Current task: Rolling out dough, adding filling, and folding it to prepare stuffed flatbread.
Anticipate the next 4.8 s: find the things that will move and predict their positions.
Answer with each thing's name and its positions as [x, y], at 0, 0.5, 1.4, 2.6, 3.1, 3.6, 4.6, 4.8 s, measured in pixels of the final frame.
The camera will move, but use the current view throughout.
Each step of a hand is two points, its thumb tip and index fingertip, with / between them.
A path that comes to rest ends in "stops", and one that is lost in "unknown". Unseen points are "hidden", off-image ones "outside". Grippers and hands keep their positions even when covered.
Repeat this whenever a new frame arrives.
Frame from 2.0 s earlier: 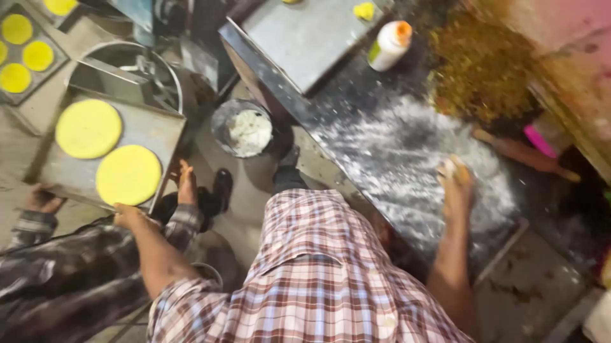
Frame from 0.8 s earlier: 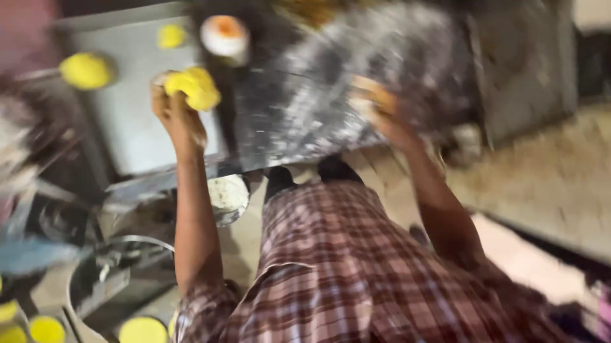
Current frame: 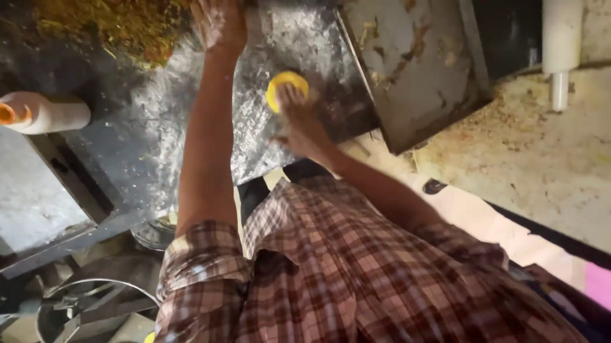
yellow dough piece: [286, 91] [283, 80] [296, 86] [276, 116] [282, 119] [305, 20] [249, 102] [260, 108]
wooden rolling pin: hidden [276, 87] [280, 122] [278, 132] [280, 136] [280, 137] [272, 140] [274, 145]
left hand: [244, 16]/outside [250, 114]/[227, 83] [247, 133]/[250, 118] [255, 147]/[247, 130] [255, 148]/[252, 135] [256, 150]/[248, 132] [250, 158]/[239, 137] [251, 158]/[238, 137]
right hand: [268, 145]/[276, 93] [320, 51]/[318, 45] [305, 88]/[299, 72] [283, 101]/[289, 96] [290, 122]/[290, 113] [310, 41]/[300, 29] [262, 77]/[258, 52] [268, 103]/[270, 90]

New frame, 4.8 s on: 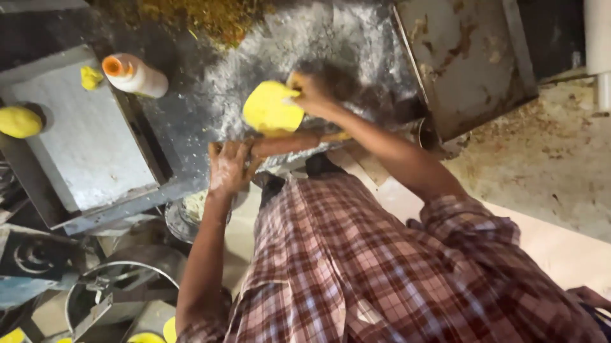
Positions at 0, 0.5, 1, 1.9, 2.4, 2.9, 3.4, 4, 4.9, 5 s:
yellow dough piece: [273, 108] [295, 102] [295, 102] [295, 102] [295, 102] [295, 102] [295, 102] [283, 105] [314, 70] [314, 70]
wooden rolling pin: [284, 145] [305, 95] [302, 112] [310, 143] [294, 80] [300, 129] [287, 113] [299, 151] [310, 65] [314, 82]
left hand: [260, 156]/[250, 134] [283, 99]/[263, 79] [285, 123]/[252, 94] [288, 158]/[274, 141] [263, 71]/[245, 56] [277, 143]/[260, 128] [269, 132]/[247, 111] [273, 161]/[267, 140] [280, 48]/[260, 12] [292, 88]/[267, 53]
right hand: [286, 101]/[290, 89] [338, 89]/[339, 64] [329, 124]/[343, 92] [336, 108]/[338, 92] [329, 68]/[332, 42] [334, 146]/[339, 115] [316, 131]/[325, 94] [282, 92]/[277, 75] [335, 66]/[351, 26] [334, 102]/[356, 61]

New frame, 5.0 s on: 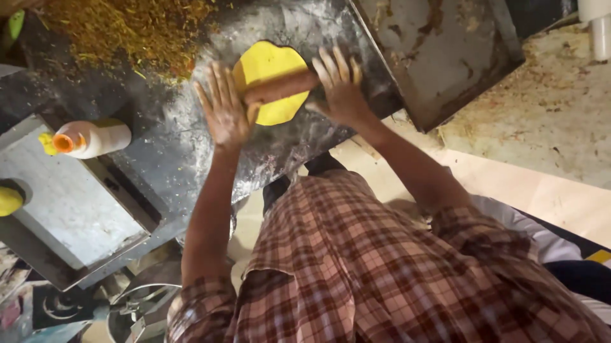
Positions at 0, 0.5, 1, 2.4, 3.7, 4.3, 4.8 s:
yellow dough piece: [271, 83] [271, 83] [271, 83] [271, 83] [276, 6] [265, 39] [265, 39]
yellow dough piece: [8, 200] [8, 200] [8, 200] [8, 200] [8, 200] outside [110, 143]
wooden rolling pin: [280, 88] [281, 101] [249, 47] [246, 18] [187, 143] [193, 126] [199, 127]
left hand: [259, 98]/[226, 68] [256, 117]/[238, 110] [192, 24]/[190, 36] [195, 22]/[188, 19] [192, 173]/[167, 177] [193, 179]/[176, 177] [189, 173]/[170, 173]
right hand: [305, 103]/[317, 58] [311, 110]/[313, 71] [280, 17]/[291, 12] unknown

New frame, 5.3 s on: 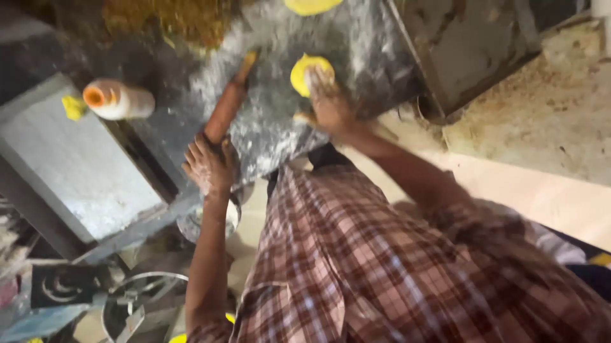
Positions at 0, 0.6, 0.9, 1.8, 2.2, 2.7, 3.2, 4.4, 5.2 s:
yellow dough piece: [311, 75] [309, 107] [309, 107] [299, 102] [292, 98] [284, 97] [284, 97] [281, 103] [273, 97]
wooden rolling pin: [225, 110] [301, 110] [307, 129] [302, 149] [298, 159] [284, 86] [290, 125] [295, 167] [270, 69]
left hand: [227, 136]/[196, 129] [291, 131]/[272, 106] [286, 145]/[280, 126] [282, 167]/[279, 152] [276, 174]/[272, 158] [249, 70]/[230, 53] [277, 138]/[257, 120] [275, 180]/[266, 159] [233, 60]/[217, 54]
right hand: [296, 117]/[307, 67] [340, 107]/[342, 98] [343, 132]/[347, 118] [302, 85]/[311, 62] [301, 81]/[302, 74] [321, 38]/[327, 44] [329, 113]/[332, 109] [284, 85]/[287, 79] [306, 42]/[313, 39]

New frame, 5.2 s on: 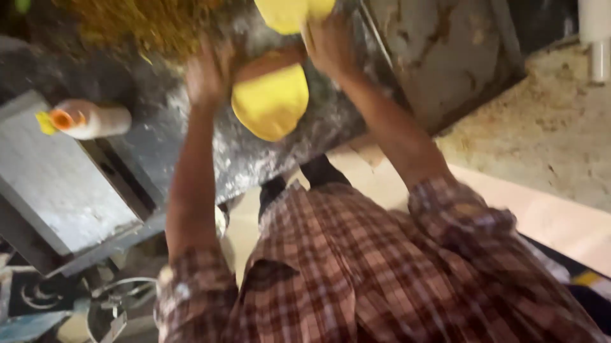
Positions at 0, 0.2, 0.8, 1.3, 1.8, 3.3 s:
yellow dough piece: [270, 97] [270, 97] [270, 97] [284, 92] [270, 69] [223, 75]
wooden rolling pin: [269, 65] [282, 112] [276, 92] [191, 114] [210, 99] [143, 114]
left hand: [233, 53]/[218, 46] [269, 127]/[247, 112] [247, 102]/[227, 83] [196, 138]/[170, 140] [226, 122]/[204, 107] outside
right hand: [306, 39]/[313, 36] [320, 97]/[322, 94] [310, 66]/[313, 54] [283, 60]/[289, 47] [288, 91]/[276, 73] outside

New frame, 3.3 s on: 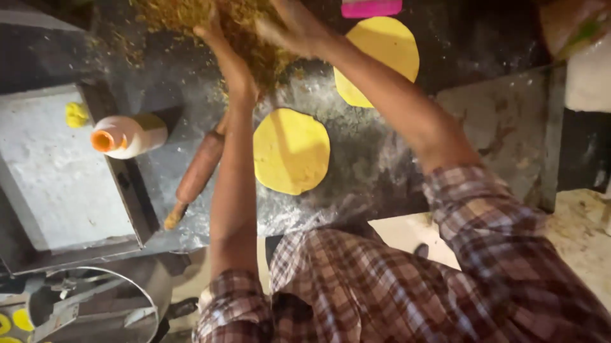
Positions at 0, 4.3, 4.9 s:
handful of brown filling: [244, 21] [374, 102] [374, 102]
left hand: [206, 40]/[211, 11] [229, 156]/[241, 122] [267, 143]/[287, 126]

